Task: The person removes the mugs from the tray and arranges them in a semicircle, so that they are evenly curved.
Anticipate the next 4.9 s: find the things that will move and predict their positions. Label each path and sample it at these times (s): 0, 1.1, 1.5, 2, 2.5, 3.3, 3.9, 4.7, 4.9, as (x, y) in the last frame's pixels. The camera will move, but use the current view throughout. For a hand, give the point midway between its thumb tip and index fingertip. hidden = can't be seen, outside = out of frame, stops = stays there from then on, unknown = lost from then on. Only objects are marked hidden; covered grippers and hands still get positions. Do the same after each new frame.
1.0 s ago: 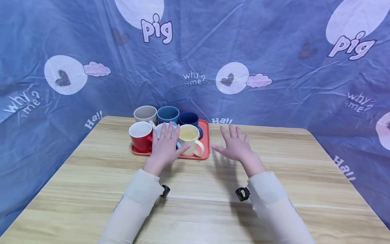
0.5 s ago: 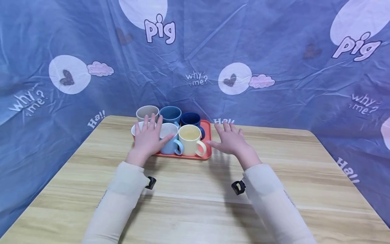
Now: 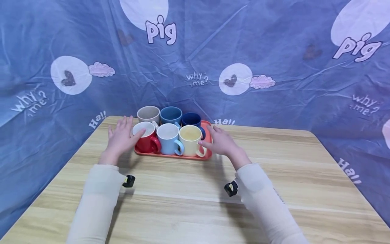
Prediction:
pale yellow mug: (191, 140) (191, 140) (191, 140) (191, 140) (191, 140) (196, 140) (205, 138) (234, 132) (238, 132)
left hand: (140, 123) (134, 140) (138, 145) (141, 147) unknown
right hand: (206, 133) (202, 143) (202, 146) (202, 146) (203, 145) (211, 144) (223, 140) (253, 136) (257, 136)

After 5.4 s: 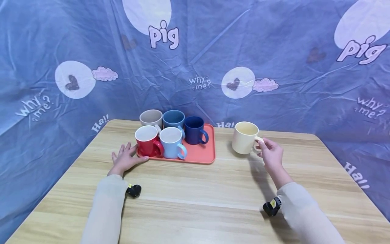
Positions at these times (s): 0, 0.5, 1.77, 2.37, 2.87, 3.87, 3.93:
right hand: (263, 140) (264, 141) (268, 138) (270, 134) (270, 132) (272, 127) (272, 125)

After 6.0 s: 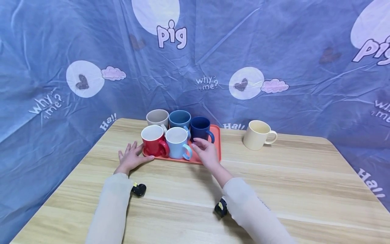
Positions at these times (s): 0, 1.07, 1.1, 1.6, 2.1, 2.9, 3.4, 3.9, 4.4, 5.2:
light blue mug: (177, 142) (177, 143) (177, 143) (178, 143) (181, 142) (206, 134) (223, 136) (246, 140) (262, 146) (280, 149)
right hand: (195, 143) (188, 148) (188, 148) (190, 148) (195, 146) (224, 138) (244, 141) (268, 147) (285, 153) (300, 157)

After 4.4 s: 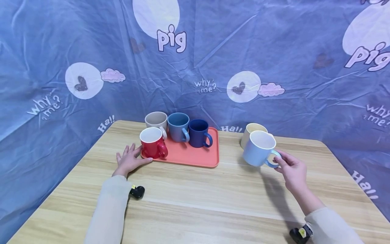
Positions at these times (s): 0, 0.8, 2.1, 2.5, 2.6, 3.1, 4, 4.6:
light blue mug: (260, 148) (276, 151) (275, 149) (275, 148) (275, 148) (275, 146) stops
right hand: (282, 155) (297, 158) (295, 155) (295, 154) (295, 154) (295, 151) (294, 149) (294, 147)

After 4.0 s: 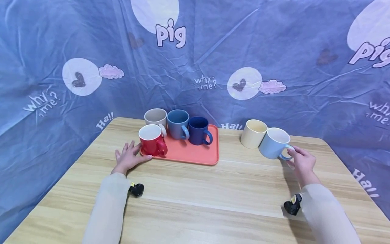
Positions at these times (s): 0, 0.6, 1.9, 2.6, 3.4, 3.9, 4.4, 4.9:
right hand: (295, 147) (295, 146) (299, 144) (292, 129) (230, 124) (195, 131) (171, 143) (163, 146)

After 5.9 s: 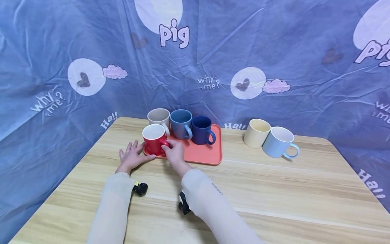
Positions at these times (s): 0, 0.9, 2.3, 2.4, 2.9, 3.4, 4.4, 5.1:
red mug: (155, 140) (155, 140) (177, 132) (181, 131) (200, 134) (221, 139) (264, 149) (282, 158)
right hand: (165, 144) (168, 143) (194, 133) (199, 133) (218, 136) (242, 142) (289, 156) (305, 165)

